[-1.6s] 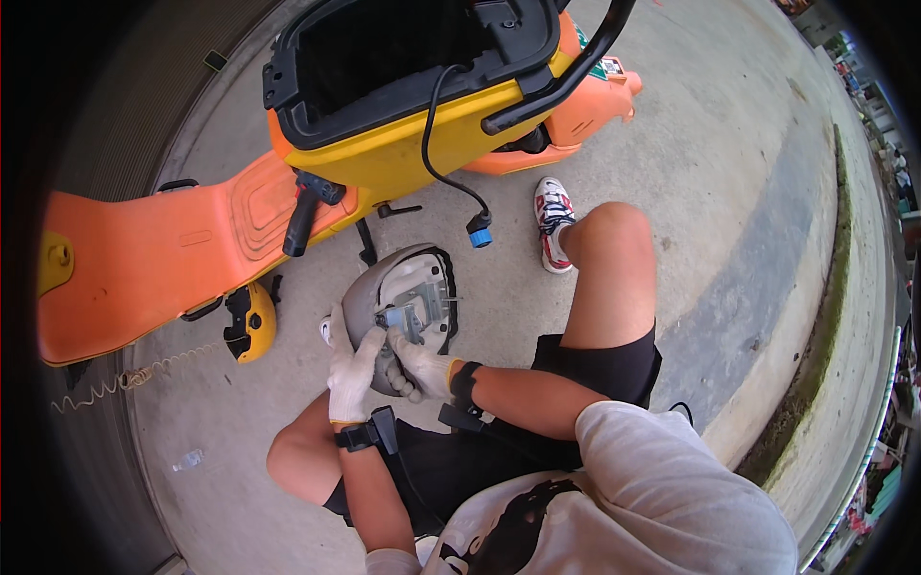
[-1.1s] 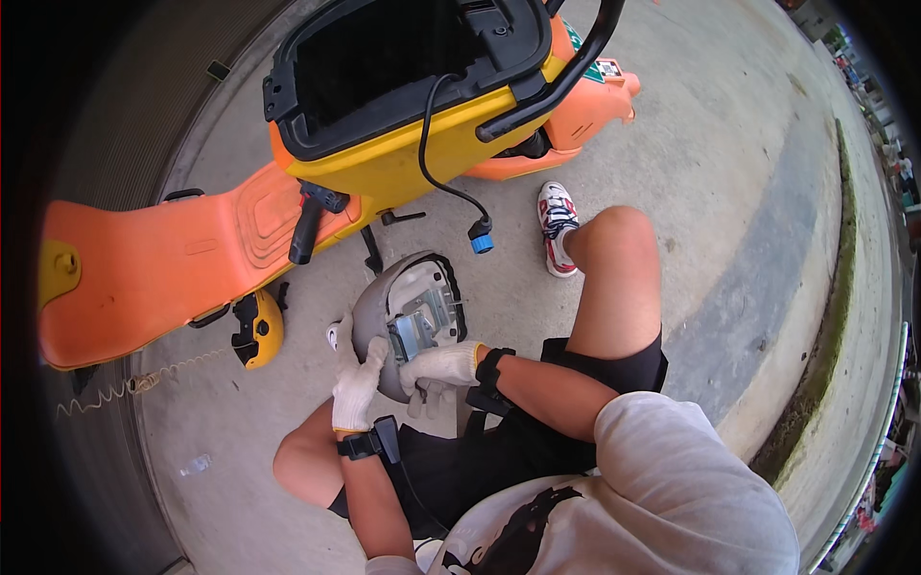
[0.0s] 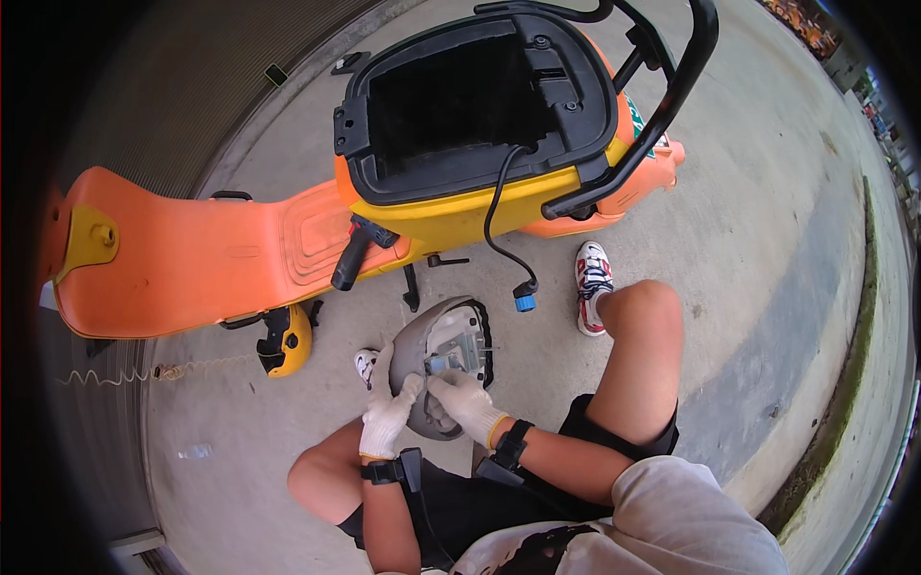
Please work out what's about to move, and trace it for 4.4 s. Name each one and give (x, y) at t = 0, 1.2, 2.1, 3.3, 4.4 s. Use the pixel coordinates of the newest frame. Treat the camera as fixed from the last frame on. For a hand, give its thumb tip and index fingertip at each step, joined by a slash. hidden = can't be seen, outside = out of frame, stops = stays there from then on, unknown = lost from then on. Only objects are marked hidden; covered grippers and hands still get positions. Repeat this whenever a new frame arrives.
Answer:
gray scooter seat with metal bracket: (443, 359) (450, 355) (421, 368) (441, 362) (437, 363)
right hand: (428, 378)/(429, 386) (423, 378)/(421, 389) (431, 377)/(433, 369) (432, 371)/(425, 404) (421, 426)/(426, 404)

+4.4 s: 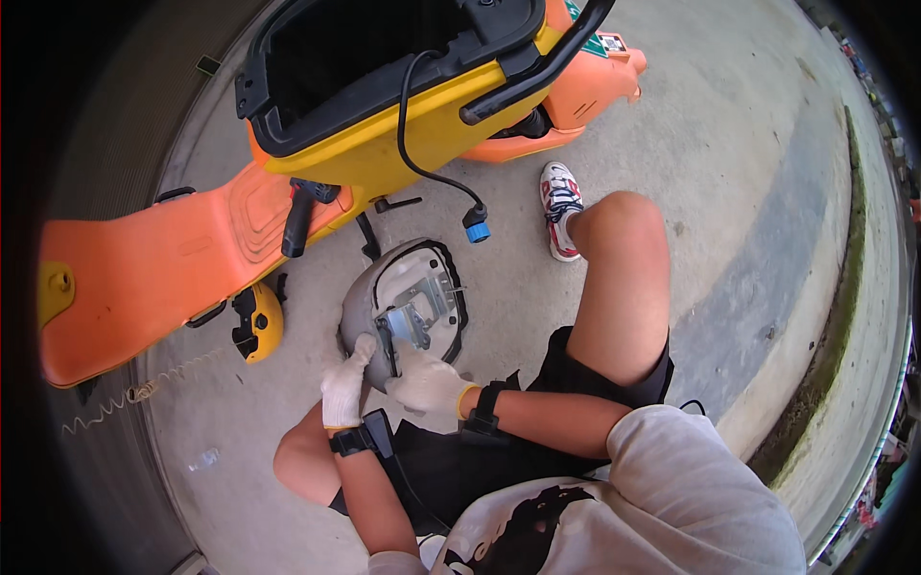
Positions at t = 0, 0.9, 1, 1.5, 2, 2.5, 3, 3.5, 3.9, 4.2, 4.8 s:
right hand: (396, 383)/(399, 358) (386, 366)/(391, 379) (388, 366)/(393, 378) (390, 340)/(398, 365) (387, 337)/(392, 353) (400, 340)/(409, 340) (394, 337)/(406, 338) (393, 329)/(404, 331) (392, 324)/(398, 324) (388, 320)/(389, 336) (396, 320)/(403, 338)

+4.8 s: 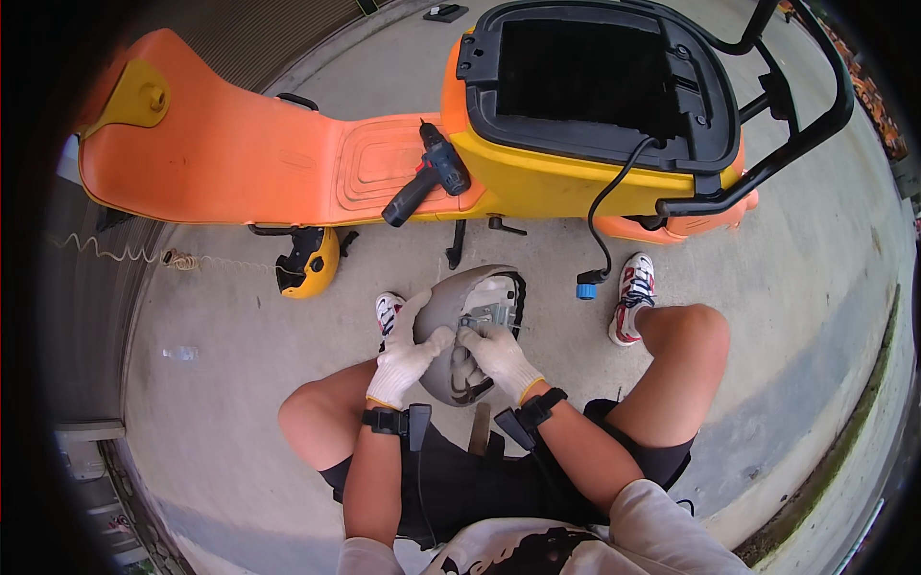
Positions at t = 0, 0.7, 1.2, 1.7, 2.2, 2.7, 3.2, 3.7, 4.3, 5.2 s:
left hand: (445, 335)/(421, 295) (441, 338)/(421, 296) (438, 340)/(421, 298) (443, 338)/(422, 296) (437, 337)/(421, 296) (428, 330)/(413, 297) (433, 320)/(419, 287) (424, 322)/(409, 288) (429, 336)/(413, 301) (437, 338)/(420, 299)
right hand: (461, 330)/(459, 349) (454, 344)/(460, 343) (452, 343)/(457, 345) (458, 336)/(451, 350) (452, 329)/(445, 339) (443, 326)/(437, 339) (448, 320)/(439, 334) (429, 329)/(422, 340) (451, 336)/(458, 336) (457, 347)/(459, 344)

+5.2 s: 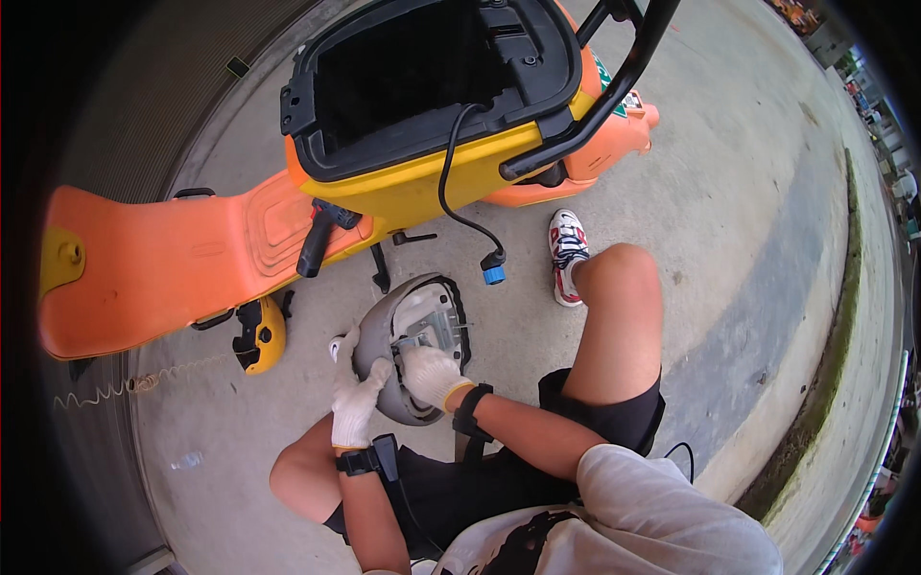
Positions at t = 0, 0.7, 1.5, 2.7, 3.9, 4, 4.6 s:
gray scooter seat with metal bracket: (412, 345) (411, 347) (413, 345) (412, 346) (424, 335) (427, 333) (411, 347)
left hand: (383, 365)/(357, 334) (404, 356)/(369, 327) (421, 385)/(364, 328) (397, 389)/(356, 334) stops
right hand: (408, 367)/(410, 363) (421, 351)/(420, 353) (420, 365)/(423, 350) (406, 368)/(408, 362) (396, 349)/(390, 363) (397, 350)/(391, 363) (398, 359)/(394, 373)

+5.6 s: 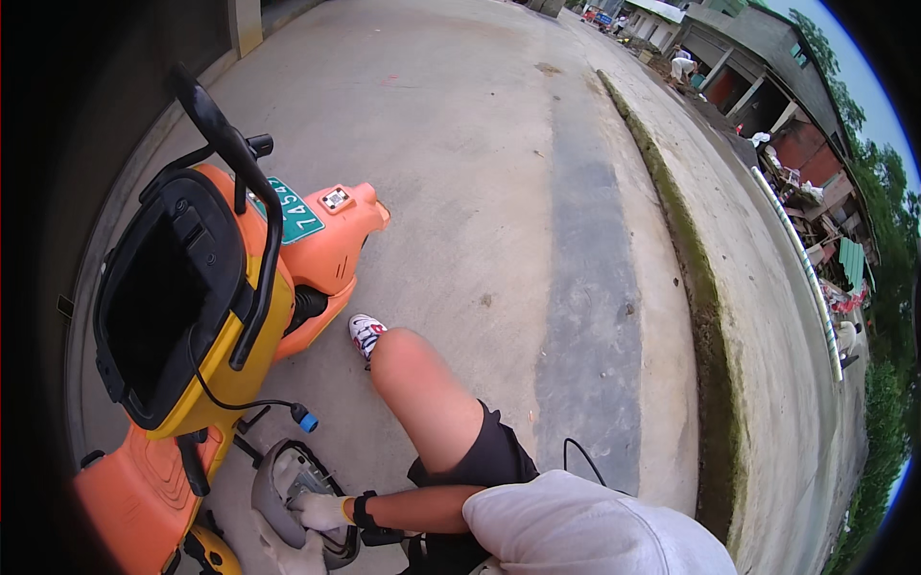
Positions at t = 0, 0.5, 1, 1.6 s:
right hand: (299, 511)/(288, 505) (306, 507)/(318, 508) (309, 515)/(310, 507) (300, 513)/(299, 507)

